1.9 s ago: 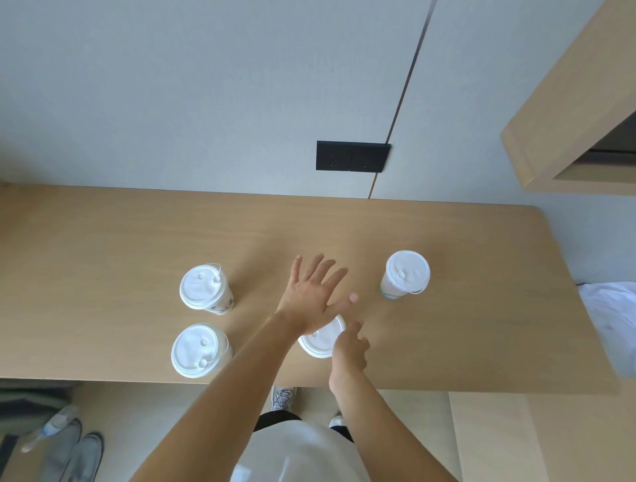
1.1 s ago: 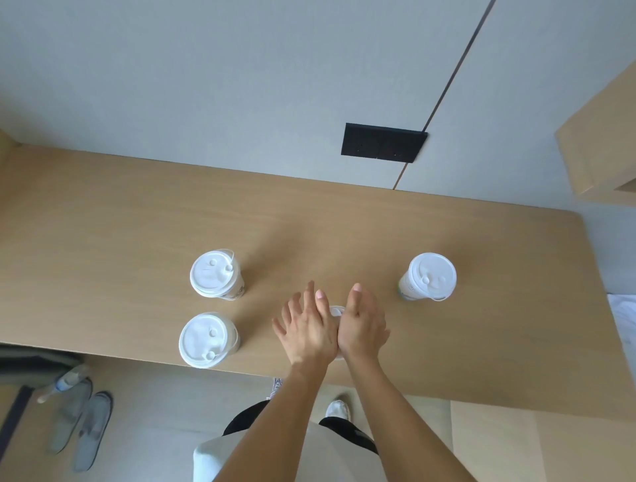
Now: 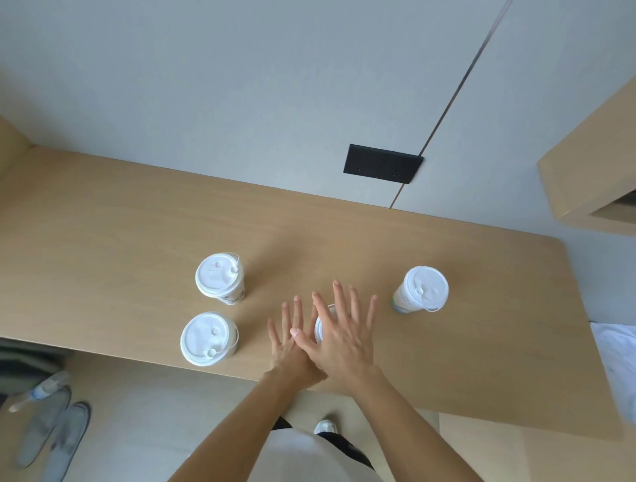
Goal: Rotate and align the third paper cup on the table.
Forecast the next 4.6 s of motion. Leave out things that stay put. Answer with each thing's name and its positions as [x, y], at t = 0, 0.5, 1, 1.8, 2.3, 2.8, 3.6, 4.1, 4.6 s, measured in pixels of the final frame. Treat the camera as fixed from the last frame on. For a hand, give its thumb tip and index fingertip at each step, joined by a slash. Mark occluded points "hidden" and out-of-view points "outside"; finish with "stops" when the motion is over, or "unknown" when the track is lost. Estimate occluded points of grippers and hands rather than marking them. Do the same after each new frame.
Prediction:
white lidded paper cup: [327, 326] [326, 326] [354, 338] [359, 359] [359, 357] [361, 355] [361, 344] [363, 338] [365, 344]
left hand: [337, 359]/[316, 301] [343, 360]/[308, 307] [329, 331]/[322, 316] [320, 346]/[322, 329] [319, 336]/[321, 332] [317, 333]/[320, 327] [322, 340]/[317, 321] [325, 347]/[319, 311] [326, 343]/[320, 311]
right hand: [295, 331]/[317, 299] [296, 331]/[320, 295] [373, 309]/[370, 314] [399, 338]/[390, 330] [400, 336]/[390, 324] [408, 334]/[390, 313] [400, 327]/[391, 309] [402, 326]/[392, 307] [409, 328]/[395, 304]

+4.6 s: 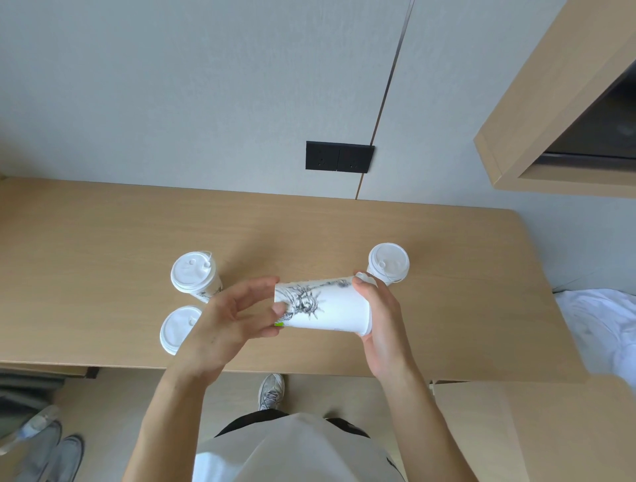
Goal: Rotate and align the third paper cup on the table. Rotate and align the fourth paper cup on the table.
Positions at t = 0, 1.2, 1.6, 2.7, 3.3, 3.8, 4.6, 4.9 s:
white lidded paper cup: [324, 305] hidden [349, 326] [263, 263] stops
white lidded paper cup: [387, 264] [387, 264] [387, 264] [387, 264] [387, 264] [387, 264] [383, 305] [390, 307]
left hand: [285, 305]/[281, 281] [431, 371]/[393, 309] [357, 363]/[308, 297] [283, 308]/[252, 277] [287, 321]/[257, 291] [379, 303]/[351, 257] [384, 352]/[360, 303] [356, 342]/[352, 309]

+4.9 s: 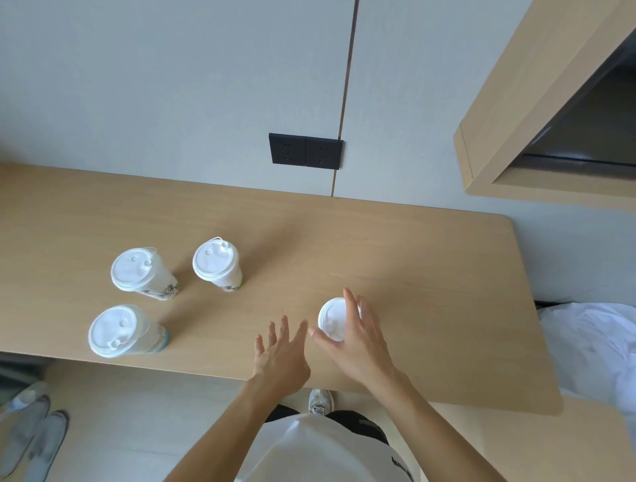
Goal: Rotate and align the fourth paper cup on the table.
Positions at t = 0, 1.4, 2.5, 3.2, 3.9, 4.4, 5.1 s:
white lidded paper cup: [339, 319] [336, 320] [325, 321] [331, 320] [322, 313] [321, 305] [337, 313]
left hand: [299, 353]/[302, 317] [362, 269]/[349, 255] [353, 277]/[334, 250] [312, 279]/[287, 273] [318, 302]/[294, 272] [335, 328]/[287, 291] [334, 323]/[311, 291]
right hand: [312, 326]/[349, 287] [372, 290]/[400, 304] [360, 299]/[382, 310] [345, 270]/[368, 263] [334, 274]/[358, 267] [291, 305]/[316, 272] [340, 283]/[344, 289]

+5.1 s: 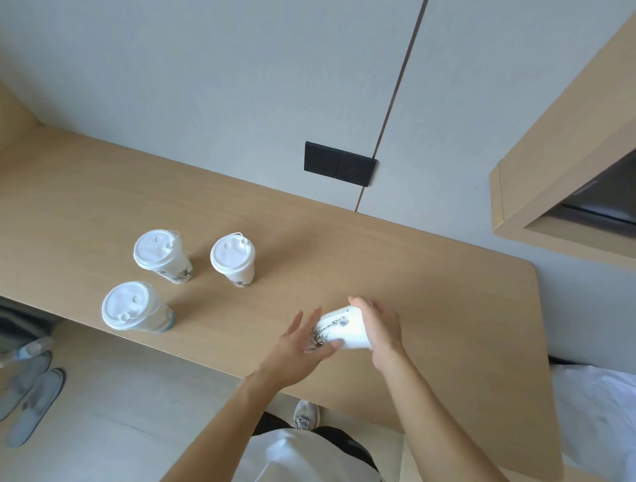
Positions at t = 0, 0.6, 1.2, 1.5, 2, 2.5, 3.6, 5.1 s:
white lidded paper cup: [341, 329] [296, 326] [254, 334] [250, 333] [246, 322] [247, 315] [253, 316] hidden
left hand: [337, 339]/[319, 302] [254, 301]/[266, 295] [212, 307]/[223, 306] [209, 308]/[224, 305] [204, 298]/[215, 296] [202, 292]/[214, 292] [204, 297]/[215, 288] [324, 359]/[316, 297]
right hand: [349, 300]/[352, 306] [324, 301]/[319, 303] [280, 305]/[284, 304] [274, 307]/[283, 303] [272, 298]/[279, 294] [272, 294]/[281, 287] [282, 298]/[290, 289] unknown

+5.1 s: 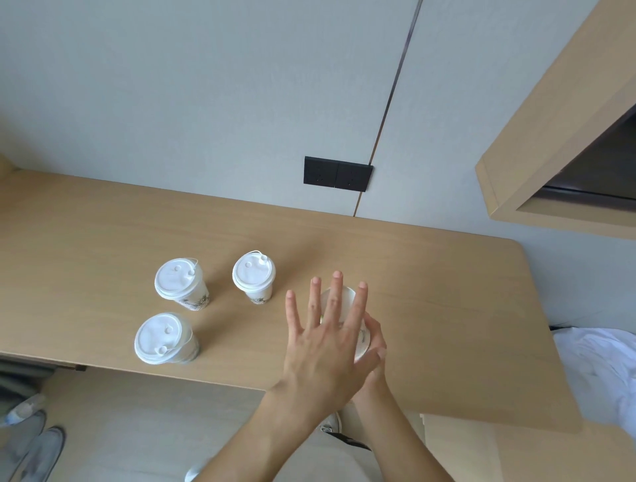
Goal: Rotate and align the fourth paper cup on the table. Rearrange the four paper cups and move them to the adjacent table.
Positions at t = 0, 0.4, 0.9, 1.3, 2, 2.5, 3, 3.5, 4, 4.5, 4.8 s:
white lidded paper cup: hidden [302, 335] [245, 328] [238, 323] [239, 329] [245, 327] [334, 352] outside outside outside outside
white lidded paper cup: [166, 340] [166, 340] [166, 340] [166, 340] [166, 340] [168, 333] [269, 331] outside outside outside outside
left hand: [379, 352]/[355, 298] [310, 368]/[273, 308] [267, 375]/[223, 328] [260, 375]/[226, 332] [182, 372]/[134, 339] [192, 351]/[165, 327] [286, 359]/[268, 319] outside/[506, 478] outside outside outside

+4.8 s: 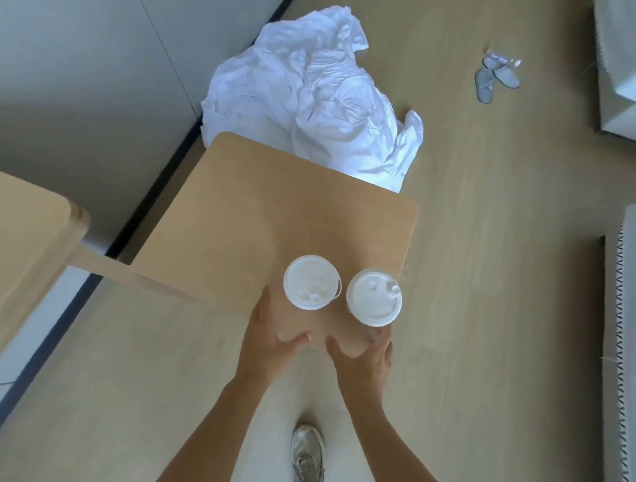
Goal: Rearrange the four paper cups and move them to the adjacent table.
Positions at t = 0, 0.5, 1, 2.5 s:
left hand: [313, 333]/[274, 285] outside unknown
right hand: [326, 342]/[381, 319] outside/[14, 374] unknown

